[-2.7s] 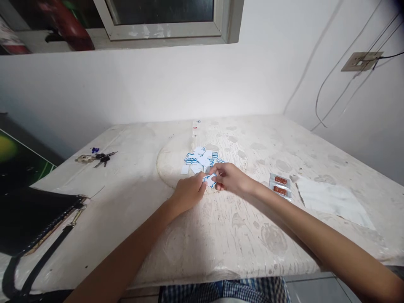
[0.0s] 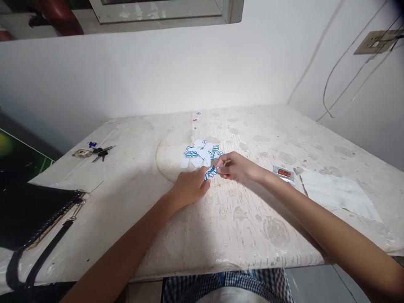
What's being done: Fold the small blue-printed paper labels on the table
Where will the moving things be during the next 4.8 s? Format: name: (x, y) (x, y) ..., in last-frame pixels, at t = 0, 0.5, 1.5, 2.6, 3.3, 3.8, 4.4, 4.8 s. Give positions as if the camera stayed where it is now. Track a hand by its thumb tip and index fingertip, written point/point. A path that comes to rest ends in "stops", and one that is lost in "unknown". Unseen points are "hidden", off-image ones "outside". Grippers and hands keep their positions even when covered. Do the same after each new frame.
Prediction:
blue-printed paper label: (221, 155) (221, 155) (221, 155) (224, 150) (216, 170) (211, 174) (220, 171) (226, 166)
right hand: (217, 173)/(218, 172) (216, 174)/(215, 166) (215, 176)/(211, 175) (226, 149)/(225, 140) (220, 169)/(212, 163) (218, 175)/(215, 173) (224, 170)/(219, 167) (226, 163)/(223, 165)

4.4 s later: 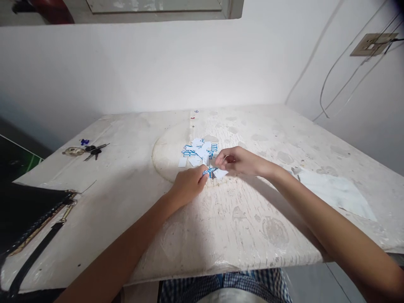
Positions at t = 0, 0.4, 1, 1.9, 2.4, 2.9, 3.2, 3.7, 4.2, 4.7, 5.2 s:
stack of blue-printed paper labels: (210, 172) (211, 171) (211, 172) (209, 172) (212, 171) (204, 165) (204, 167) (205, 170) stops
blue-printed paper label: (219, 171) (226, 165) (217, 170) hidden hidden hidden hidden hidden hidden hidden hidden
left hand: (206, 174)/(203, 180) (205, 174)/(205, 176) (205, 175)/(206, 174) (205, 178)/(207, 174) (204, 173)/(204, 174) (199, 167)/(199, 168) (200, 171)/(200, 172) (200, 173)/(200, 175) stops
right hand: (223, 169)/(218, 167) (225, 162)/(222, 164) (222, 169)/(212, 166) (216, 174)/(218, 172) (221, 166)/(217, 164) (220, 170)/(219, 174) (223, 161)/(220, 162) (217, 164)/(208, 161) (216, 171)/(206, 171) (215, 170)/(207, 171) (210, 175)/(209, 174)

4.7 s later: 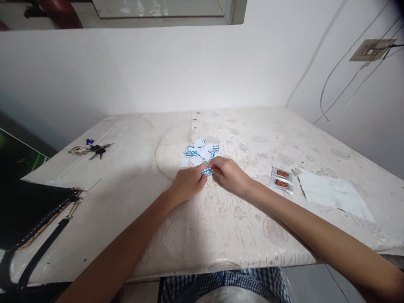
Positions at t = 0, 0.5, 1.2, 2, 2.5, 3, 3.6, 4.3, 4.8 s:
blue-printed paper label: hidden hidden hidden hidden (213, 155) (213, 155) (212, 153) (222, 157) (225, 160)
right hand: (217, 171)/(209, 171) (212, 175)/(212, 175) (215, 150)/(212, 148) (209, 171)/(215, 174) (215, 169)/(213, 173) (217, 160)/(213, 148) (219, 158)/(210, 147) (230, 160)/(223, 158) (229, 163)/(227, 166)

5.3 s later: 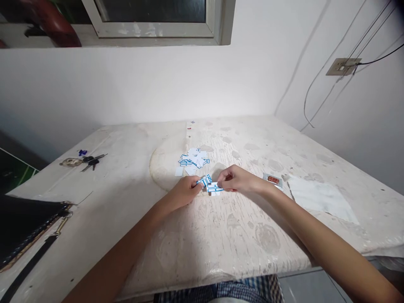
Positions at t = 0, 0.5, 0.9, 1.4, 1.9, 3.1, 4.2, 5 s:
stack of blue-printed paper labels: (205, 181) (208, 186) (210, 189) (205, 179) (211, 185) (213, 182) (211, 185) (213, 186)
blue-printed paper label: (215, 189) (214, 190) (217, 191) (215, 179) (213, 184) hidden hidden hidden
left hand: (204, 184)/(198, 191) (201, 192)/(201, 197) (205, 188)/(201, 195) (198, 182)/(198, 184) (207, 188)/(203, 191) (210, 186)/(208, 181) (210, 186)/(209, 186) (207, 187)/(205, 191)
right hand: (222, 186)/(222, 190) (218, 187)/(221, 191) (222, 186)/(226, 192) (218, 173)/(222, 177) (218, 184)/(222, 185) (218, 186)/(207, 176) (217, 188)/(206, 179) (196, 166)/(196, 158)

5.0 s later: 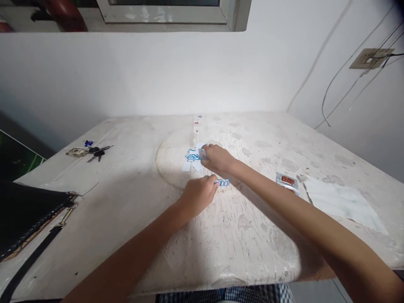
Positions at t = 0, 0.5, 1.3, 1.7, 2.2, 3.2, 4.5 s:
pile of blue-printed paper labels: (196, 157) (194, 158) (201, 163) (195, 164) (197, 162) (195, 165) (201, 159)
right hand: (204, 160)/(203, 153) (193, 156)/(189, 148) (204, 148)/(200, 151) (200, 164)/(193, 161) (207, 165)/(201, 156) (205, 170)/(200, 159) unknown

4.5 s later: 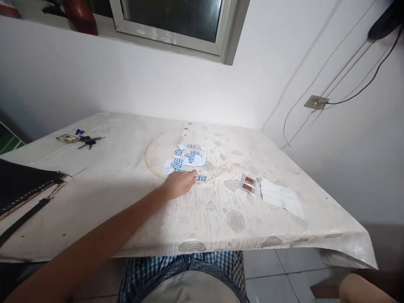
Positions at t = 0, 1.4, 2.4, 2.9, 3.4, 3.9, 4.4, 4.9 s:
stack of blue-printed paper labels: (201, 178) (200, 180) (194, 172) stops
left hand: (197, 178)/(193, 180) (196, 179)/(191, 181) (189, 174)/(187, 175) stops

